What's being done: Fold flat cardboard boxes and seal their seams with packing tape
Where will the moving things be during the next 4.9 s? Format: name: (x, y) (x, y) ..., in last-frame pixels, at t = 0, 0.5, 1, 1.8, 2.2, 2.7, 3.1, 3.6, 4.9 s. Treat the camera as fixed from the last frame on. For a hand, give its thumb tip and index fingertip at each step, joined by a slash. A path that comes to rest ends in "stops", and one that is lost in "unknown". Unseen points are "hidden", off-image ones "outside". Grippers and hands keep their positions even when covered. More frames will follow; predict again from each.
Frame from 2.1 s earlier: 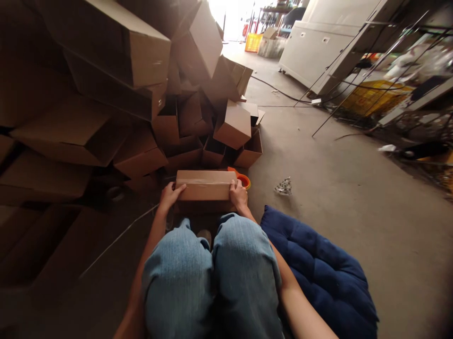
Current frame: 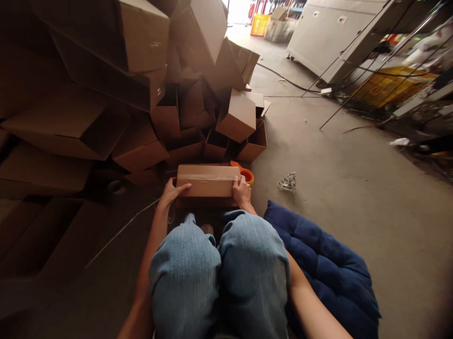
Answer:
left hand: (190, 184)/(181, 178) (195, 182)/(179, 170) (199, 183)/(180, 169) (206, 184)/(177, 164) (206, 184)/(180, 164) (193, 178)/(179, 167) (196, 179)/(178, 167) stops

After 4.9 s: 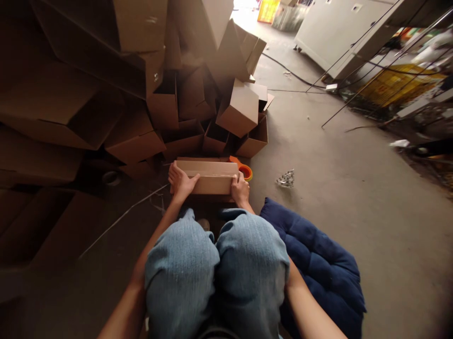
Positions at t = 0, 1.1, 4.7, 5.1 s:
taped cardboard box: (207, 178) (205, 178) (105, 216) (105, 216)
orange and blue tape dispenser: (243, 169) (243, 169) (238, 170) (255, 186)
left hand: (196, 175)/(177, 161) (186, 174)/(171, 159) (168, 205)/(158, 194) (195, 203)/(194, 185)
right hand: (235, 176)/(236, 172) (234, 174)/(236, 171) (240, 184)/(241, 175) (253, 200)/(251, 198)

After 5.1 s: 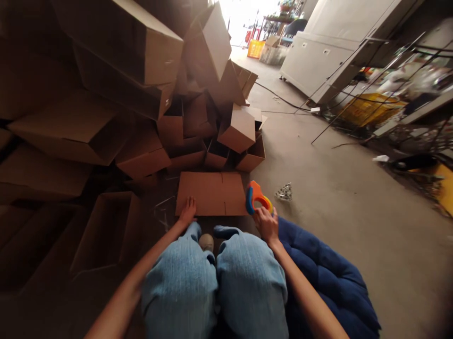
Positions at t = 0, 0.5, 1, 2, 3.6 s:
orange and blue tape dispenser: (258, 199) (314, 252) (312, 250) (309, 245) (309, 245)
foldable cardboard box: (211, 193) (213, 192) (211, 193) (211, 194) (221, 191)
left hand: (198, 218)/(197, 199) (199, 213)/(199, 205) (194, 216)/(197, 204) (181, 207)/(178, 202) (178, 188)/(173, 188)
right hand: (257, 213)/(254, 211) (300, 266)/(302, 261) (300, 251)/(313, 243) (240, 206)/(242, 206) (266, 191)/(265, 190)

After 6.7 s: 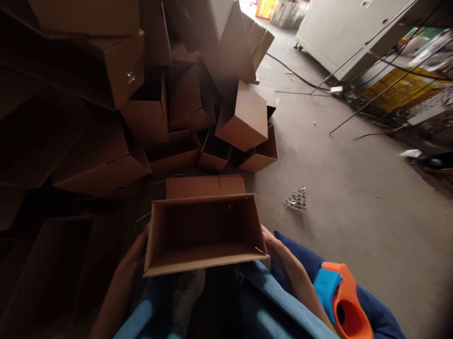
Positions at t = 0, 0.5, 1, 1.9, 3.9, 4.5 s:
foldable cardboard box: (206, 234) (204, 235) (206, 230) (206, 232) (207, 225) (207, 220)
right hand: (257, 229)/(244, 217) (246, 233)/(239, 212) (233, 231)/(239, 208) (234, 232)/(238, 206) (262, 215)/(248, 202) (239, 242)/(240, 245)

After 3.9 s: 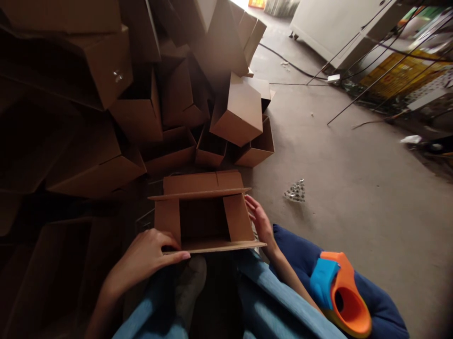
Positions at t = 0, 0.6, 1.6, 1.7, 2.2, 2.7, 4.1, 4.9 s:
left hand: (188, 251)/(182, 256) (188, 244)/(183, 252) (170, 217)/(157, 204) (170, 217)/(157, 204) (171, 218)/(159, 206) (168, 220)/(158, 207) (168, 226)/(167, 222) (170, 222)/(166, 221)
right hand: (258, 209)/(245, 197) (234, 236)/(237, 239) (227, 205)/(244, 183) (227, 206)/(248, 179) (210, 243)/(197, 195) (209, 242)/(198, 199) (214, 222)/(210, 223) (213, 217)/(209, 222)

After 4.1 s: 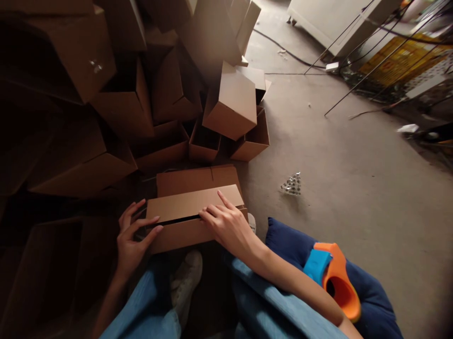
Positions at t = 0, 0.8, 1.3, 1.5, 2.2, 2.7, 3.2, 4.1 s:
orange and blue tape dispenser: (332, 277) (332, 277) (332, 277) (332, 277) (332, 277) (332, 277) (332, 277) (320, 253)
left hand: (159, 223)/(158, 219) (161, 220)/(157, 219) (161, 219)/(158, 219) (161, 219)/(158, 218) (162, 219)/(159, 218) (174, 218)/(170, 222) (185, 213)/(175, 225) (185, 212)/(175, 225)
right hand: (206, 218)/(202, 219) (205, 213)/(201, 218) (204, 211)/(203, 221) (204, 210)/(203, 220) (201, 210)/(201, 216) (201, 209)/(201, 215) (221, 209)/(219, 204) (326, 254)/(329, 257)

